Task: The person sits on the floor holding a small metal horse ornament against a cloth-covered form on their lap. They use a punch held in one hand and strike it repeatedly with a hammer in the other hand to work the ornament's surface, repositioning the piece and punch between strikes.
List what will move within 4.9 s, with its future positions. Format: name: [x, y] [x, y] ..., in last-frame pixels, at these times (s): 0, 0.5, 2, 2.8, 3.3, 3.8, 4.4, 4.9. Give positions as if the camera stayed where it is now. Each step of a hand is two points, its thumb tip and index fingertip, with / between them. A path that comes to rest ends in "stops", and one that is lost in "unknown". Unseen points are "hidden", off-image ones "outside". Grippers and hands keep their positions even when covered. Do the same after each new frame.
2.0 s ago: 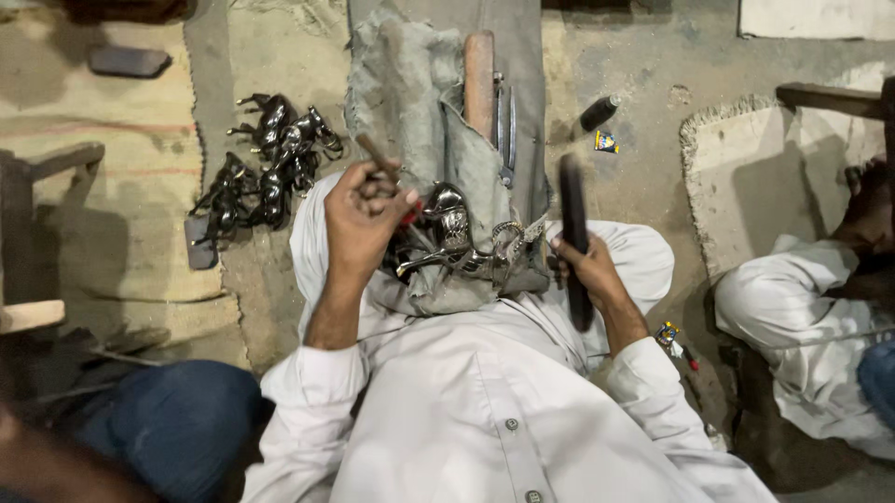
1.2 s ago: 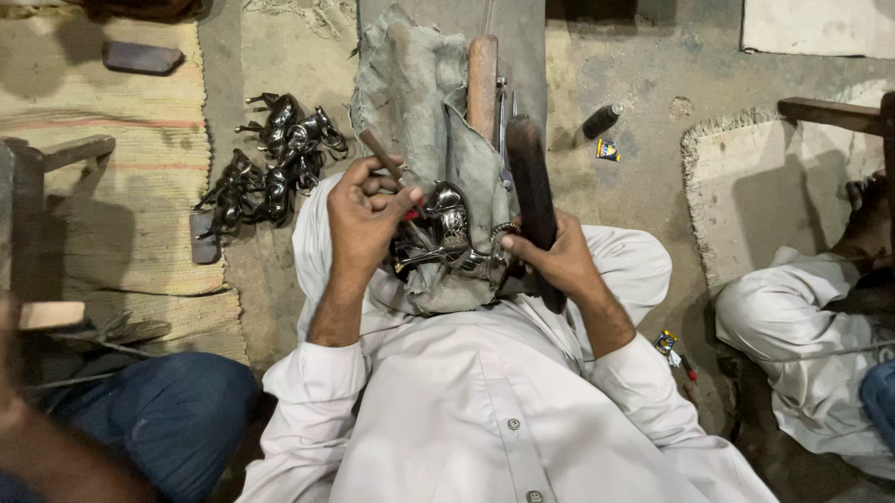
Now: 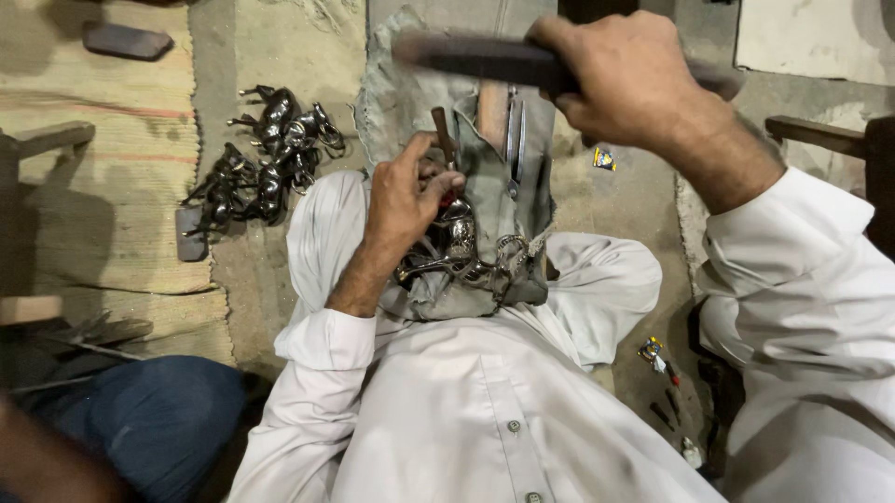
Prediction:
dark wooden striking bar: [562, 67] [579, 78] [652, 173] [556, 50] [476, 44] [533, 63] [548, 60] [576, 50]
thin metal punch with red band: [447, 151] [430, 164] [464, 170] [436, 163] [422, 183] [422, 173] [427, 172] [439, 160]
left hand: [459, 172]/[447, 142] [453, 179]/[434, 158] [483, 187]/[482, 147] [460, 176]/[438, 163] [456, 186]/[420, 186] [449, 180]/[417, 158] [457, 183]/[424, 184] [461, 174]/[439, 155]
right hand: [563, 92]/[545, 48] [562, 95]/[544, 73] [642, 188]/[630, 154] [571, 80]/[527, 46] [486, 69]/[467, 58] [530, 78]/[504, 52] [524, 60]/[500, 48] [555, 65]/[526, 44]

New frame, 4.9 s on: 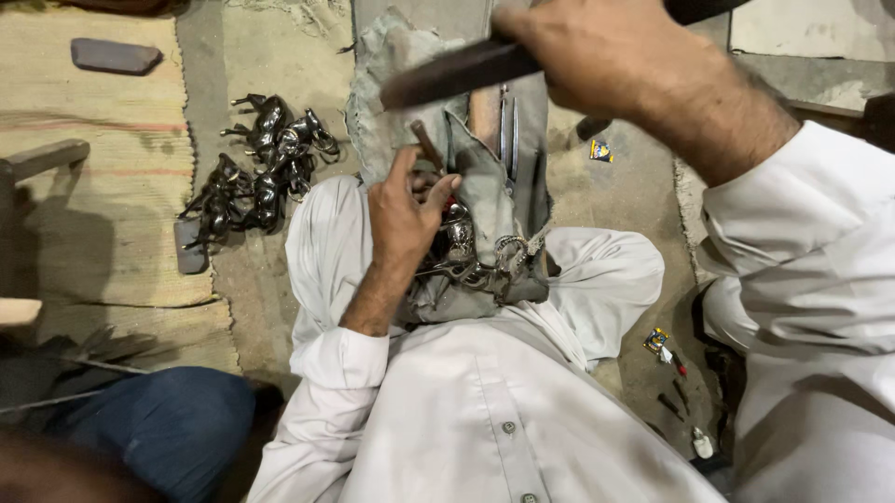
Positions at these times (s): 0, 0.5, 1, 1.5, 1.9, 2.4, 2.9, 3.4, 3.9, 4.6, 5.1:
dark wooden striking bar: [566, 42] [614, 76] [622, 115] [637, 160] [623, 215] [673, 177] [587, 203] [559, 96] [627, 117] [617, 206] [609, 256]
thin metal punch with red band: [434, 159] [457, 152] [482, 162] [504, 173] [509, 197] [509, 180] [443, 163] [436, 167] [474, 157] [501, 189] [500, 190]
left hand: [457, 172]/[434, 155] [468, 179]/[455, 137] [483, 190]/[494, 148] [490, 201]/[509, 157] [486, 216]/[517, 185] [493, 204]/[516, 169] [460, 187]/[447, 163] [455, 183]/[431, 171] [482, 187]/[472, 147] [488, 211]/[513, 176] [480, 198]/[516, 179]
right hand: [546, 58]/[516, 38] [607, 111]/[589, 66] [612, 161]/[617, 119] [625, 199]/[638, 163] [617, 228]/[636, 203] [610, 211]/[633, 189] [574, 239]/[589, 214] [560, 102]/[546, 70] [615, 134]/[603, 89] [611, 215]/[628, 187] [599, 267]/[606, 237]

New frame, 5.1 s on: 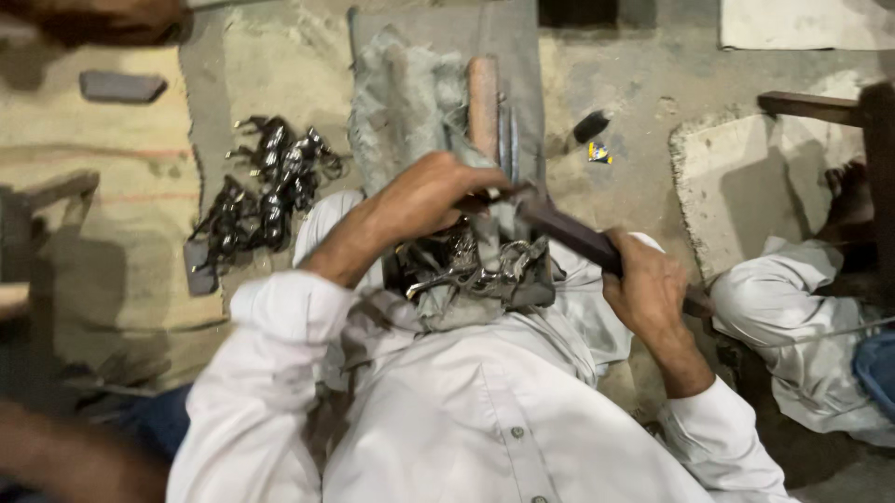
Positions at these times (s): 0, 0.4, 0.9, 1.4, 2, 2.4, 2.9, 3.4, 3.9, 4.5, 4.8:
dark wooden striking bar: [613, 256] [549, 251] [507, 272] [508, 241] [515, 268] [509, 265] [560, 260] [555, 259] [560, 259] [647, 234] [609, 228]
thin metal punch with red band: [501, 197] [372, 237] [404, 233] [393, 232] [386, 275] [379, 248] [375, 226] [336, 208] [428, 188] [488, 224] [461, 200]
engraved metal horse ornament: [464, 254] [464, 254] [455, 242] [453, 236] [453, 262] stops
left hand: [482, 206]/[517, 185] [379, 223]/[386, 214] [414, 297]/[415, 232] [414, 280]/[396, 213] [381, 278]/[395, 256] [384, 252]/[385, 238] [382, 236]/[379, 215] [339, 198]/[330, 181] [445, 218]/[436, 194] [475, 236]/[493, 215] [471, 217]/[472, 193]
right hand: [603, 268]/[608, 237] [523, 280]/[533, 252] [493, 298]/[521, 246] [486, 280]/[502, 235] [497, 302]/[508, 271] [493, 293]/[507, 263] [525, 278]/[531, 266] [523, 274]/[528, 264] [538, 279]/[539, 258] [610, 239]/[636, 218] [614, 243]/[617, 214]

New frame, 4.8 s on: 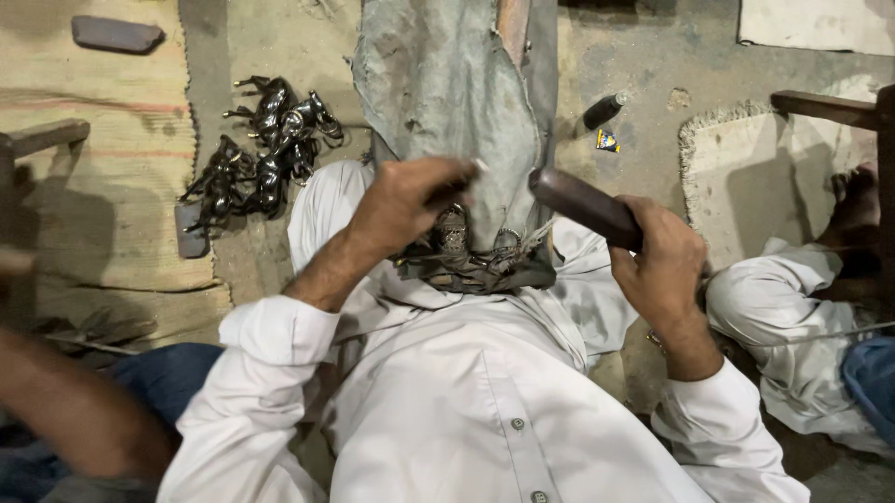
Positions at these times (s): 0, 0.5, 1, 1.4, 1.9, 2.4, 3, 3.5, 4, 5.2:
dark wooden striking bar: [611, 219] [593, 134] [576, 79] [612, 126] [649, 132] [626, 183] [608, 208] [629, 152] [628, 133] [637, 151]
thin metal punch with red band: [464, 179] [451, 156] [445, 168] [459, 158] [488, 157] [506, 181] [474, 169] [472, 172] [457, 176] [484, 181]
left hand: [473, 198]/[476, 173] [463, 185]/[450, 157] [455, 186]/[436, 171] [469, 187]/[448, 159] [484, 191]/[484, 154] [492, 210]/[502, 177] [475, 198]/[471, 167] [468, 196]/[465, 167] [459, 194]/[452, 171] [478, 201]/[479, 176]
right hand: [615, 234]/[621, 205] [582, 167]/[593, 126] [587, 103]/[565, 72] [608, 141]/[595, 100] [634, 145]/[626, 105] [613, 203]/[630, 173] [613, 225]/[614, 189] [627, 158]/[618, 127] [612, 136]/[595, 106] [642, 183]/[630, 142]

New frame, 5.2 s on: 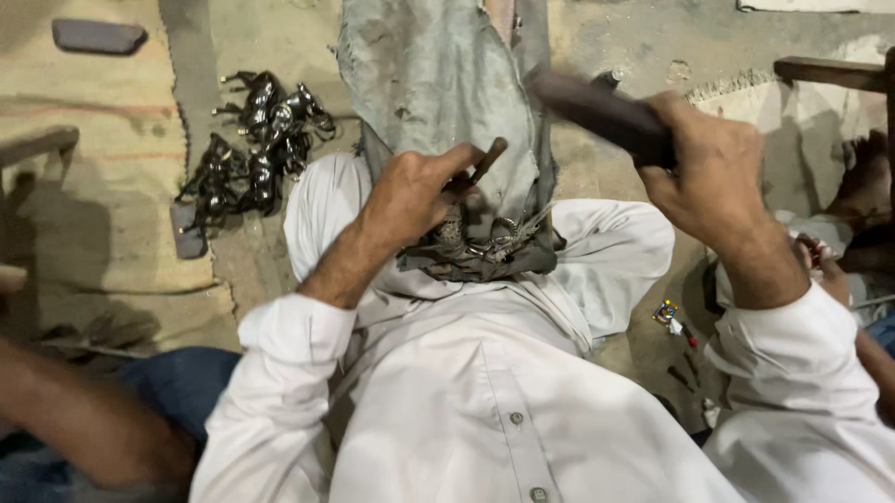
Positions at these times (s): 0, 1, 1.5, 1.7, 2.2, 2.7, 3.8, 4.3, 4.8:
dark wooden striking bar: [636, 129] [613, 198] [627, 126] [600, 93] [515, 110] [577, 110] [642, 188] [645, 160] [592, 96]
thin metal punch with red band: [481, 168] [473, 170] [458, 178] [437, 191] [425, 207] [410, 212] [508, 196] [461, 187] [429, 190]
left hand: [476, 189]/[476, 162] [476, 192]/[477, 164] [455, 194]/[452, 168] [457, 190]/[442, 174] [452, 190]/[431, 193] [424, 188]/[403, 171] [477, 192]/[505, 183] [465, 199]/[469, 175] [451, 189]/[436, 171]
right hand: [642, 161]/[629, 119] [612, 221]/[622, 193] [622, 113]/[609, 101] [576, 89]/[555, 65] [465, 122]/[479, 101] [527, 141]/[509, 116] [652, 195]/[650, 163] [631, 146]/[628, 126] [569, 98]/[539, 83]

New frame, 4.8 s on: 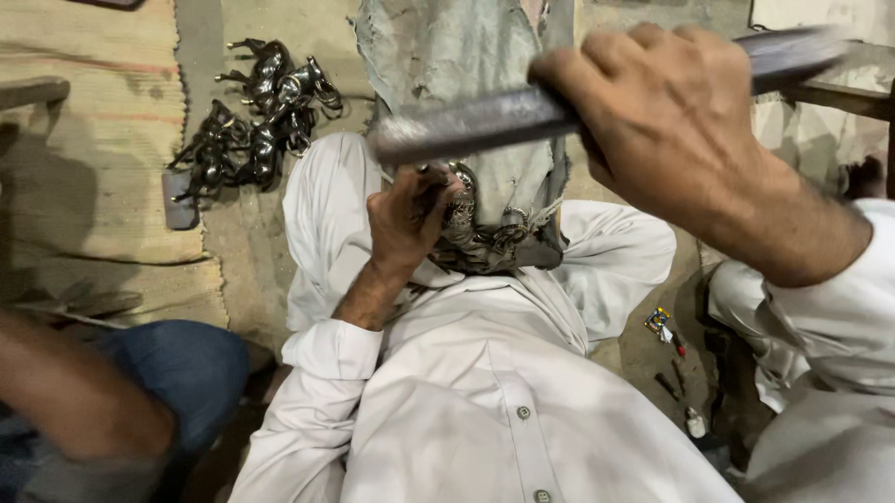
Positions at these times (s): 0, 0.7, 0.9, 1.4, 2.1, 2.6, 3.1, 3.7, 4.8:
dark wooden striking bar: [608, 95] [509, 91] [540, 76] [628, 116] [560, 73] [498, 74] [577, 53] [662, 104] [597, 92]
thin metal punch with red band: [432, 179] [420, 177] [428, 175] [470, 176] [429, 177] [411, 175] [434, 164] [465, 167] [410, 175]
left hand: [454, 180]/[440, 160] [448, 179]/[429, 170] [454, 179]/[435, 168] [462, 191]/[475, 163] [452, 183]/[439, 168] [439, 172]/[414, 161] [451, 176]/[439, 158] [451, 190]/[468, 155] [428, 177]/[411, 159]
right hand: [585, 95]/[557, 77] [502, 85]/[505, 69] [521, 79]/[510, 65] [629, 125]/[624, 91] [558, 79]/[545, 65] [492, 51]/[477, 42] [553, 66]/[539, 46] [647, 114]/[642, 86] [570, 104]/[548, 81]

